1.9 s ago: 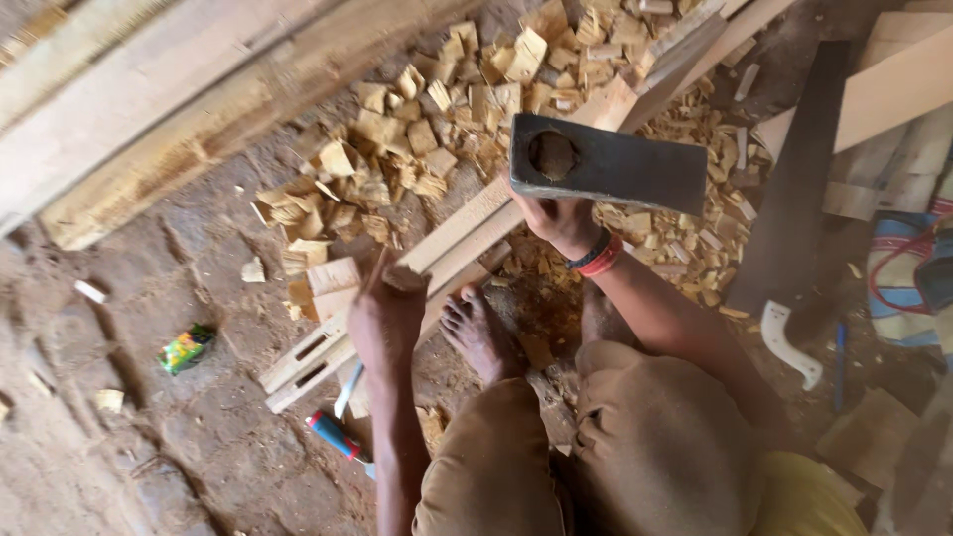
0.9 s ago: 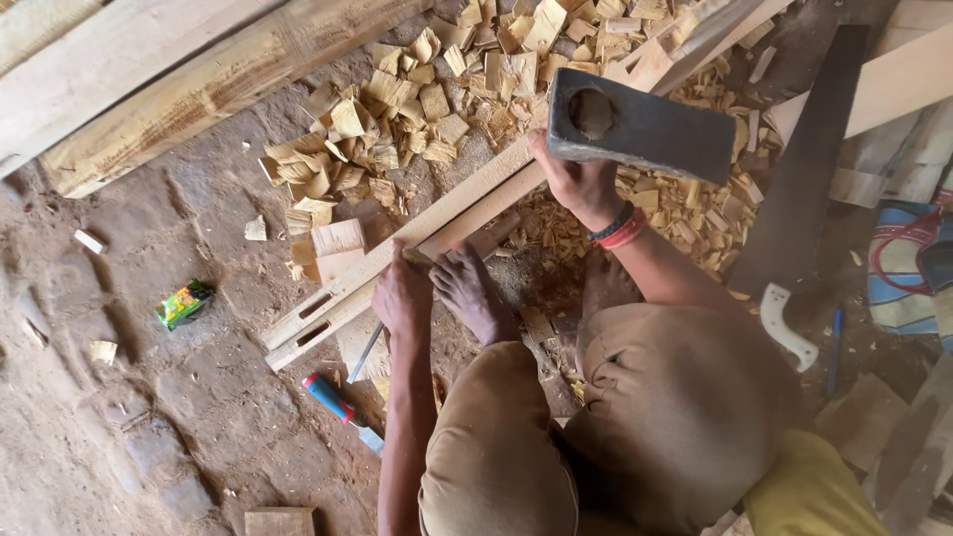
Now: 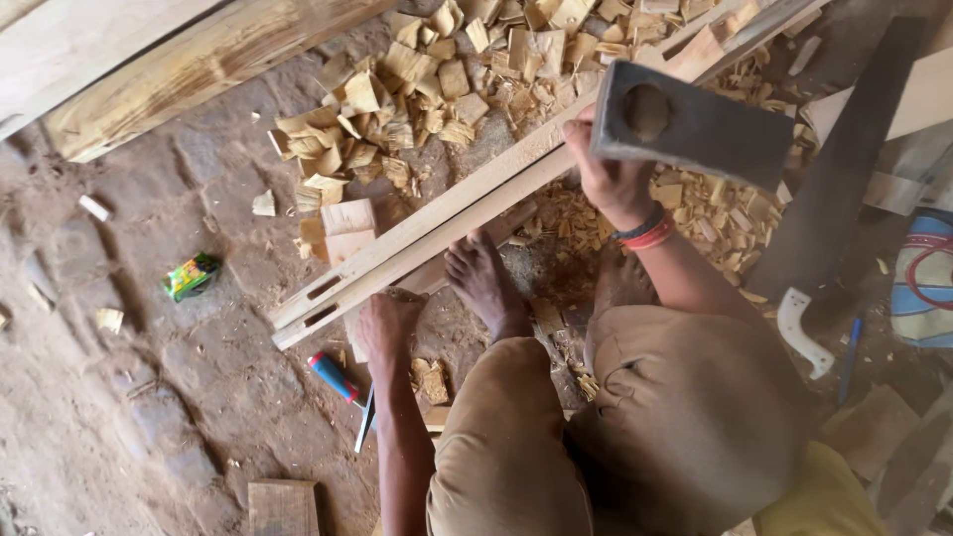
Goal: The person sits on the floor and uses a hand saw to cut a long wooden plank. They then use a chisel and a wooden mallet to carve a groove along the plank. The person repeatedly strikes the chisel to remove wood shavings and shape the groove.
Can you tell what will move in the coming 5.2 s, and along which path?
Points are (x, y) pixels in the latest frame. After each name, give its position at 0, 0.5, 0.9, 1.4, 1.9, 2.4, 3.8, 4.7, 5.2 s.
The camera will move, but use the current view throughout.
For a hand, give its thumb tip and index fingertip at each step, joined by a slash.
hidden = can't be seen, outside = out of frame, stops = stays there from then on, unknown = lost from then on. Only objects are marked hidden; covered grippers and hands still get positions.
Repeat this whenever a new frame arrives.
steel adze hammer with wooden handle: (666, 125) (664, 106) (669, 90) (669, 109) (713, 218) (701, 212) (808, 194) (612, 183) (742, 255)
wooden-handled mortise chisel: (381, 357) (385, 321) (402, 353) (391, 280) (413, 259) (502, 210) (545, 221) (526, 221) (501, 212)
left hand: (415, 300)/(410, 308) (400, 291)/(392, 324) (405, 294)/(408, 311) (405, 262)/(398, 279) (466, 229)/(443, 197) (547, 209)/(535, 197) (548, 247)/(551, 194) (554, 246)/(560, 209) (543, 213)/(538, 202)
right hand: (574, 131)/(579, 134) (568, 116)/(575, 117) (575, 110)/(580, 108) (569, 121)/(577, 121) (618, 174)/(626, 192) (586, 179)/(600, 178) (662, 184)/(665, 181) (604, 227)/(605, 186) (629, 215)/(641, 210)

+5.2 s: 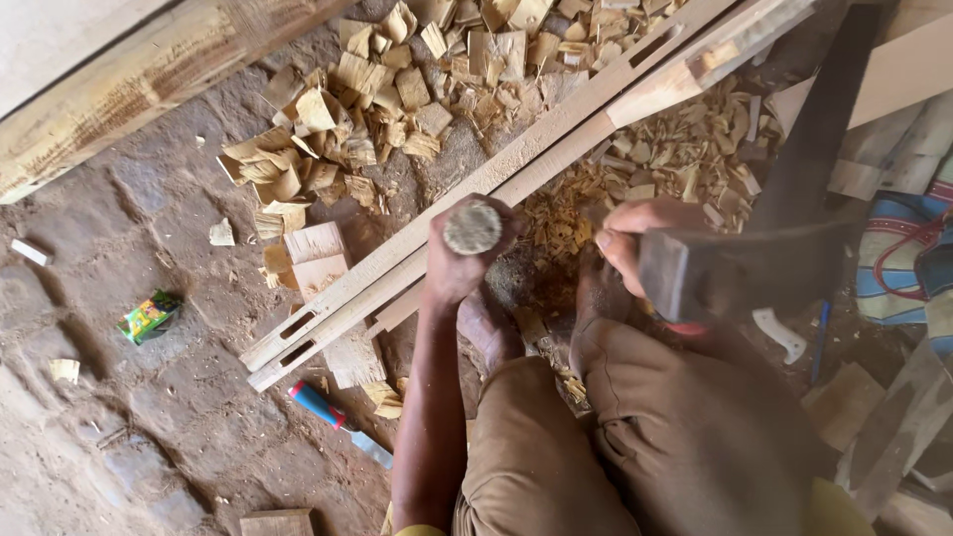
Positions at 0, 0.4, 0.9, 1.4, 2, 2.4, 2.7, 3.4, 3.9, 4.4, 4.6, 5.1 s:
steel adze hammer with wooden handle: (721, 271) (748, 268) (745, 273) (750, 267) (742, 283) (728, 278) (724, 279) (781, 247) (603, 192) (563, 202) (625, 203) (798, 223)
wooden-handled mortise chisel: (474, 231) (500, 228) (508, 230) (515, 225) (519, 215) (516, 215) (519, 217) (510, 211) (490, 224) (468, 233) (432, 218) (484, 228)
left hand: (517, 230)/(511, 218) (526, 244)/(523, 214) (530, 244)/(525, 212) (536, 243)/(529, 199) (536, 237)/(542, 199) (528, 241)/(528, 191) (533, 240)/(536, 196) (549, 226)/(537, 210) (531, 242)/(525, 197) (497, 223)/(499, 206) (463, 208)/(465, 212) (522, 235)/(509, 219)
right hand: (605, 233)/(617, 228) (621, 220)/(628, 218) (622, 225)/(628, 222) (625, 221)/(627, 229) (623, 243)/(626, 229) (605, 226)/(612, 224) (601, 230)/(609, 228) (637, 208)/(633, 216) (580, 244)/(585, 202) (557, 241)/(560, 209) (580, 251)/(588, 213) (595, 223)/(606, 227)

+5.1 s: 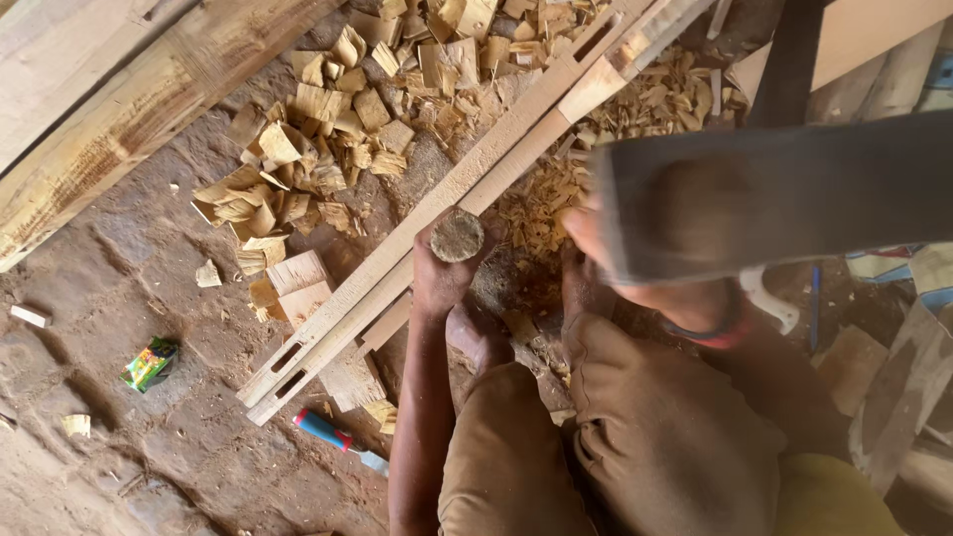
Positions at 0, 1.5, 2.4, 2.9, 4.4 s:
steel adze hammer with wooden handle: (752, 201) (685, 216) (567, 192) (638, 175) (632, 114)
wooden-handled mortise chisel: (456, 238) (457, 248) (455, 222) (352, 347) (437, 293)
short wooden rail with tenon ends: (392, 319) (392, 319) (392, 319) hidden (434, 270)
left hand: (494, 240)/(480, 226) (494, 252)/(482, 229) (480, 227)/(486, 205) (390, 288)/(384, 305) (461, 251)/(451, 241)
right hand: (554, 224)/(566, 226) (569, 249)/(585, 229) (545, 219)/(542, 190) (552, 178)/(552, 189) (546, 140)/(544, 133)

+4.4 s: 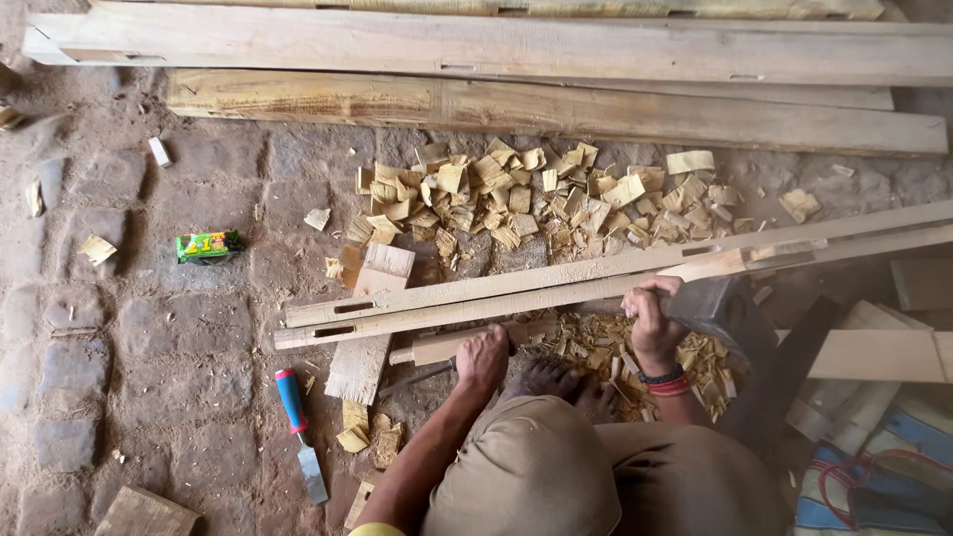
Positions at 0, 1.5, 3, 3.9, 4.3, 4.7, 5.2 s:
steel adze hammer with wooden handle: (712, 308) (689, 309) (679, 313) (681, 315) (705, 330) (682, 344) (685, 317)
wooden-handled mortise chisel: (454, 362) (403, 373) (354, 407) (333, 410) (390, 386) (406, 376) (387, 394)
short wooden rail with tenon ends: (465, 342) (449, 333) (400, 353) (380, 381) (462, 352) (455, 361) (466, 346)
left hand: (497, 341)/(491, 330) (455, 327)/(441, 281) (403, 360)/(394, 326) (373, 380)/(382, 381) (442, 364)/(434, 361) (451, 360)/(441, 363) (431, 359)/(425, 356)
right hand: (643, 292)/(647, 287) (616, 277)/(630, 273) (618, 292)/(625, 293) (617, 291)/(624, 294) (628, 300)/(636, 300) (606, 297)/(608, 309) (612, 286)/(624, 285)

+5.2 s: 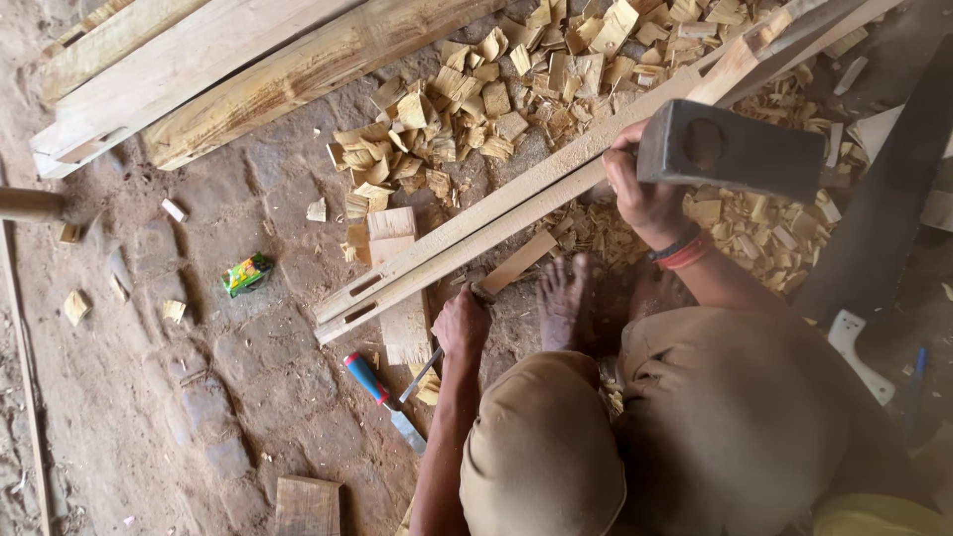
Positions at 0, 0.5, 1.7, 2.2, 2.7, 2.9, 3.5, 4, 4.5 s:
steel adze hammer with wooden handle: (716, 150) (739, 157) (739, 229) (669, 146) (620, 126) (626, 110) (648, 94) (709, 80) (728, 83)
wooden-handled mortise chisel: (448, 342) (442, 338) (537, 234) (510, 242) (443, 338) (441, 344) (441, 327) (451, 316) (442, 328)
short wooden rail with tenon ends: (503, 272) (502, 276) (479, 280) (479, 280) (505, 268) (500, 268) (479, 275) (491, 274) (486, 279)
left hand: (476, 296)/(472, 295) (468, 301)/(470, 301) (578, 232)/(565, 222) (552, 228)/(545, 223) (489, 290)/(487, 291) (473, 295)/(470, 302) (473, 290)/(476, 300) (471, 291)/(477, 290) (471, 286)/(466, 299)
right hand: (614, 151)/(625, 144) (624, 159)/(632, 153) (618, 186)/(625, 185) (587, 160)/(606, 128) (559, 150)/(570, 126) (555, 135)/(559, 116) (571, 128)/(584, 108) (609, 119)/(611, 122) (624, 114)/(625, 116)

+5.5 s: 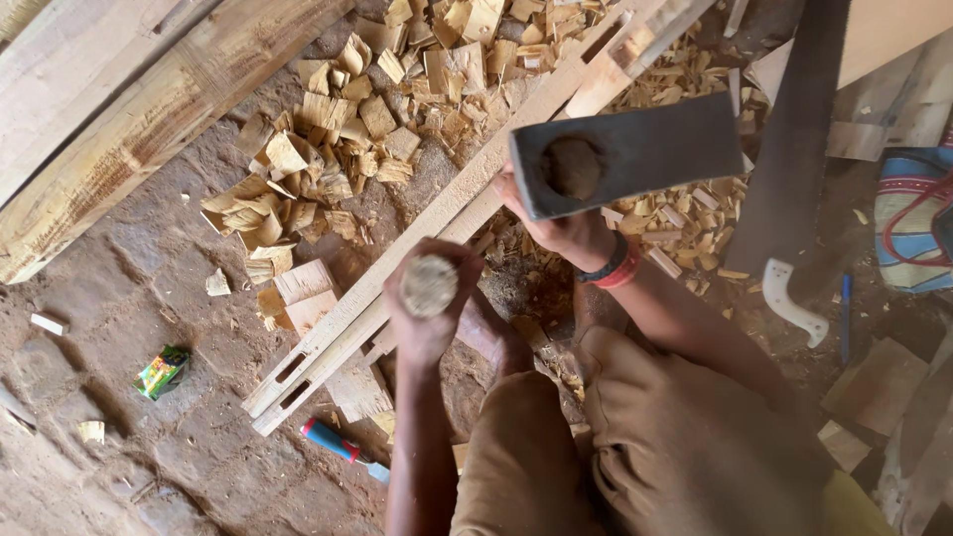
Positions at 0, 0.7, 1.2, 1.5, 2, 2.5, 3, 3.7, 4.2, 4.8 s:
steel adze hammer with wooden handle: (603, 158) (652, 155) (683, 245) (763, 186) (728, 187) (650, 169) (615, 219) (719, 247) (712, 248) (711, 269)
wooden-handled mortise chisel: (429, 286) (464, 254) (503, 238) (504, 237) (511, 231) (491, 233) (435, 241) (480, 229) (485, 232) (507, 241)
left hand: (476, 263)/(467, 252) (511, 266)/(500, 241) (524, 261)/(515, 206) (521, 265)/(509, 205) (525, 262)/(524, 200) (508, 266)/(498, 205) (481, 251)/(474, 233) (521, 230)/(496, 208) (522, 232)/(503, 220) (537, 254)/(532, 230)
right hand: (496, 186)/(500, 180) (519, 176)/(535, 195) (586, 250)/(574, 254) (604, 198)/(601, 202) (604, 236)/(606, 221) (603, 248)/(601, 230) (569, 254)/(572, 231) (580, 227)/(589, 219) (574, 228)/(584, 223) (568, 248)/(580, 235)

